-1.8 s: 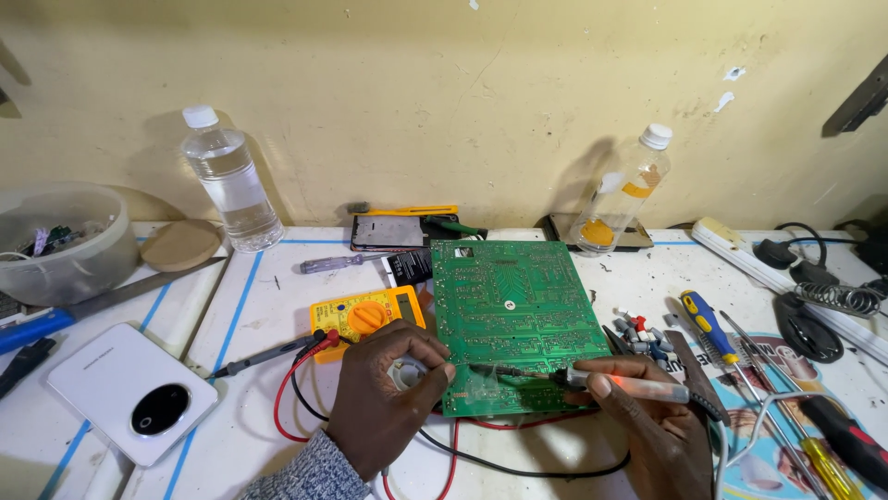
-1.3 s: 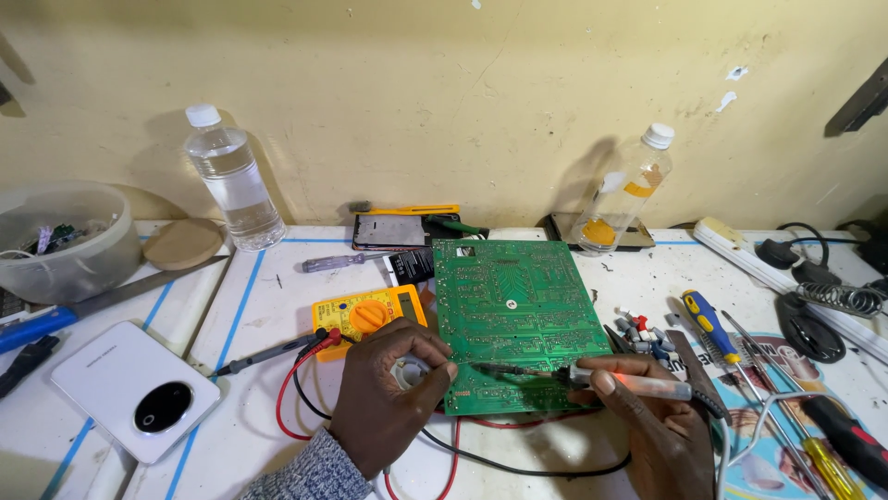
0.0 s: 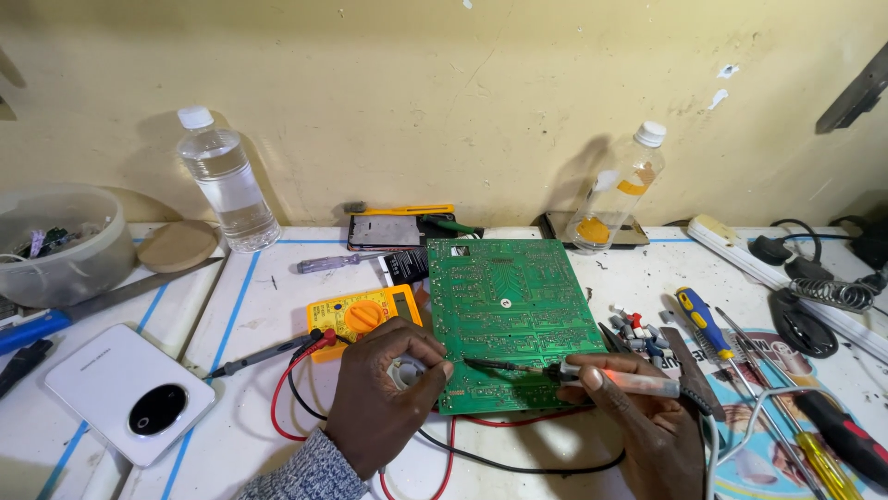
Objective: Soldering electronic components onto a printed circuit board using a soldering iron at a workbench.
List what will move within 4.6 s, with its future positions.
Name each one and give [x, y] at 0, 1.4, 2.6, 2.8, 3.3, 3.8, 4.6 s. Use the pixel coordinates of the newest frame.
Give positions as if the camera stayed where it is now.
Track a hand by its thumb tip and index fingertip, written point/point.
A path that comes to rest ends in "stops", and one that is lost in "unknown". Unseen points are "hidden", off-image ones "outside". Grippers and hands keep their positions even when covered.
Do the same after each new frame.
soldering iron with clear handle: [586, 376] [659, 366] [611, 411] [609, 414] [622, 397] [656, 343] [642, 372]
small spool of solder wire: [405, 371] [405, 377] [461, 481] [460, 481] [429, 448] [397, 415] [443, 443]
left hand: [445, 367]/[435, 377] [454, 359]/[445, 370] [528, 440]/[537, 439] [526, 454]/[518, 453] [510, 452]/[522, 431] [465, 396]/[453, 398] [492, 415]/[473, 438]
right hand: [591, 369]/[576, 367] [645, 369]/[624, 345] [579, 442]/[596, 420] [576, 445]/[586, 423] [591, 430]/[607, 398] [674, 356]/[638, 313] [657, 363]/[634, 361]

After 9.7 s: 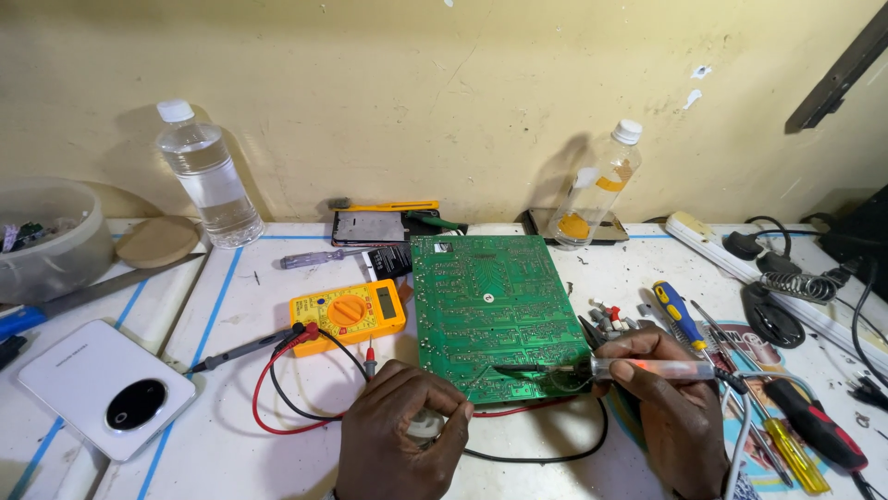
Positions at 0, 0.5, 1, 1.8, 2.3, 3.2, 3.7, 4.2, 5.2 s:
small spool of solder wire: [425, 425] [429, 428] [430, 428] [432, 428] [430, 428] [453, 434] [451, 434] stops
left hand: [466, 401]/[450, 426] [472, 406]/[453, 428] [473, 407]/[455, 429] [473, 407]/[455, 429] [473, 406]/[454, 428] [479, 402]/[468, 432] stops

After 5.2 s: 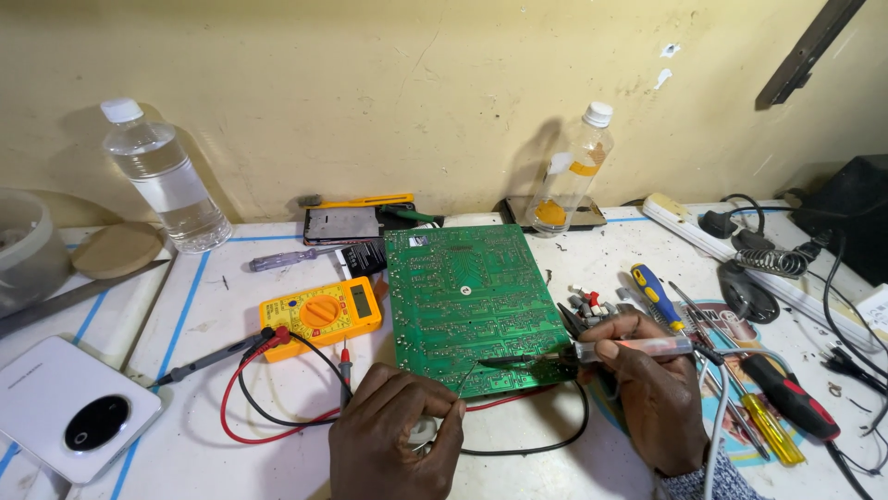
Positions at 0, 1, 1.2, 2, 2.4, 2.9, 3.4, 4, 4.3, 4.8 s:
small spool of solder wire: [422, 432] [389, 383] [388, 387] [398, 395] [396, 394] [390, 385] [395, 373] stops
left hand: [456, 398]/[447, 426] [439, 372]/[425, 392] [444, 382]/[426, 397] [446, 388]/[429, 405] [447, 387]/[430, 405] [442, 375]/[425, 393] stops

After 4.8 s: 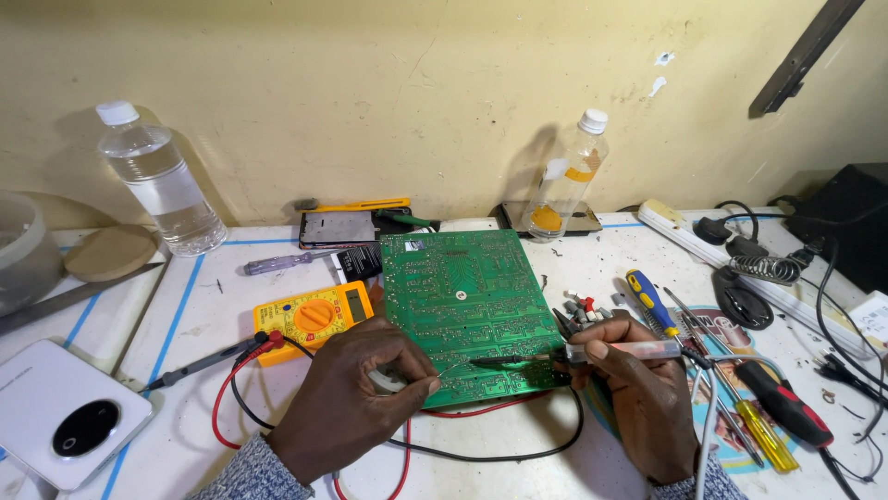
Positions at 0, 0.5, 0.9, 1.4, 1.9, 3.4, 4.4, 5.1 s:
soldering iron with clear handle: [590, 353] [591, 354] [649, 319] [616, 353] [608, 352] [595, 367] [593, 368] [593, 374]
small spool of solder wire: [387, 379] [379, 373] [385, 373] [416, 394] [406, 375] stops
left hand: [439, 382]/[415, 397] [432, 375]/[410, 390] [439, 373]/[420, 391] [458, 386]/[439, 403] [448, 377]/[436, 389] stops
right hand: [596, 342]/[578, 344] [596, 344]/[578, 342] [671, 316]/[650, 315] [629, 340]/[609, 341] [618, 336]/[603, 343] [601, 357]/[589, 359] [599, 360]/[585, 357] [596, 369]/[585, 363]

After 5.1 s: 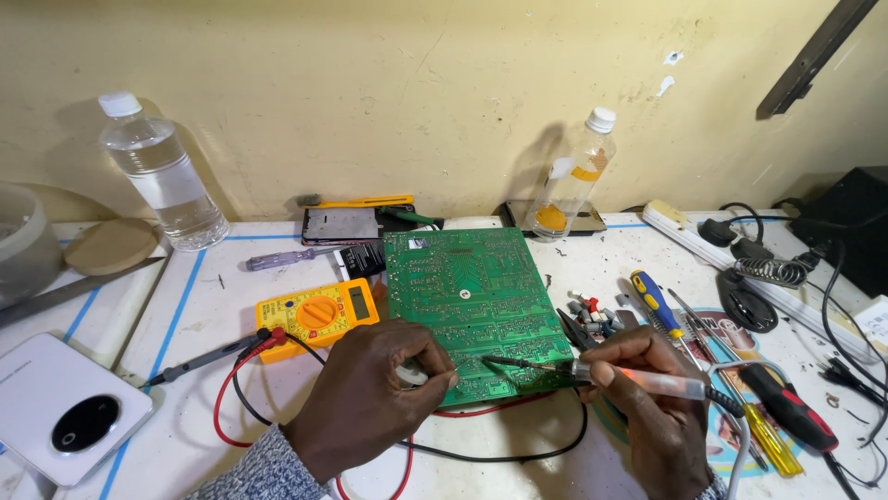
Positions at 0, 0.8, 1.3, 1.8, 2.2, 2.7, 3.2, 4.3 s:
soldering iron with clear handle: [598, 374] [598, 377] [632, 331] [619, 346] [620, 345] [614, 350] stops
small spool of solder wire: [412, 374] [402, 364] [404, 370] [430, 393] [432, 360] [422, 363] stops
left hand: [451, 377]/[436, 387] [449, 366]/[431, 383] [451, 372]/[433, 388] [467, 388]/[454, 401] [466, 363]/[451, 374] stops
right hand: [602, 368]/[590, 362] [603, 373]/[592, 365] [641, 325]/[620, 319] [627, 334]/[617, 338] [625, 333]/[617, 341] [620, 339]/[610, 341] [615, 339]/[603, 341] [615, 340]/[602, 341]

